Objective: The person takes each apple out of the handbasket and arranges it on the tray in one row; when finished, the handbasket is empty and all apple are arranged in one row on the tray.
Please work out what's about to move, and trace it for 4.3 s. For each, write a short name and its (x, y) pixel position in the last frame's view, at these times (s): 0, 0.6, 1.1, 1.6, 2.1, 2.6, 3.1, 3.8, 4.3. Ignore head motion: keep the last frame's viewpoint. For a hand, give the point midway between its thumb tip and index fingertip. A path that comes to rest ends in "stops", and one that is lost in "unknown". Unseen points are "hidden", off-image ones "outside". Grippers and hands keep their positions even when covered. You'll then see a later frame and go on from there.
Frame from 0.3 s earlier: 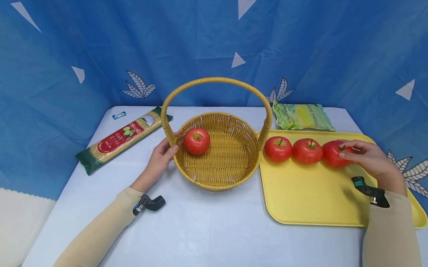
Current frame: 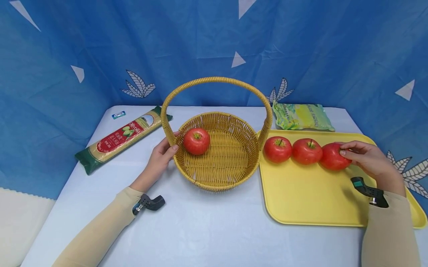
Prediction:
right hand: (341, 151) (343, 145) (342, 145) (342, 143) (349, 138) (343, 143) (342, 145) (345, 132) (324, 137)

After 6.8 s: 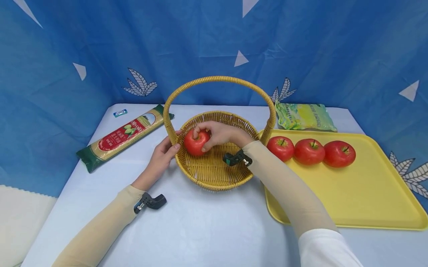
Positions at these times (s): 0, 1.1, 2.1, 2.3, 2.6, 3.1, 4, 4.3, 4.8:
red apple: (197, 142) (196, 145) (195, 146) (195, 146) (195, 146) (204, 144) (258, 160) (291, 168) (340, 166)
right hand: (198, 146) (194, 148) (192, 148) (192, 148) (191, 148) (198, 147) (257, 165) (292, 173) (343, 166)

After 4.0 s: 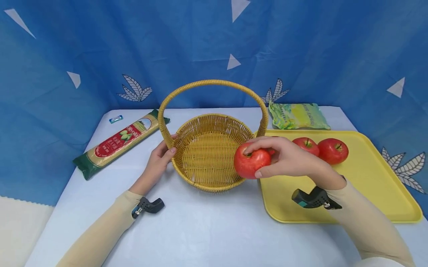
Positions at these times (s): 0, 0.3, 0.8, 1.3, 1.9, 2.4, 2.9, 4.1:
red apple: (252, 160) (285, 167) (333, 163) (363, 157) (377, 147) (367, 150) (363, 151) (358, 150)
right hand: (251, 165) (285, 172) (335, 163) (365, 153) (380, 140) (372, 143) (371, 144) (366, 143)

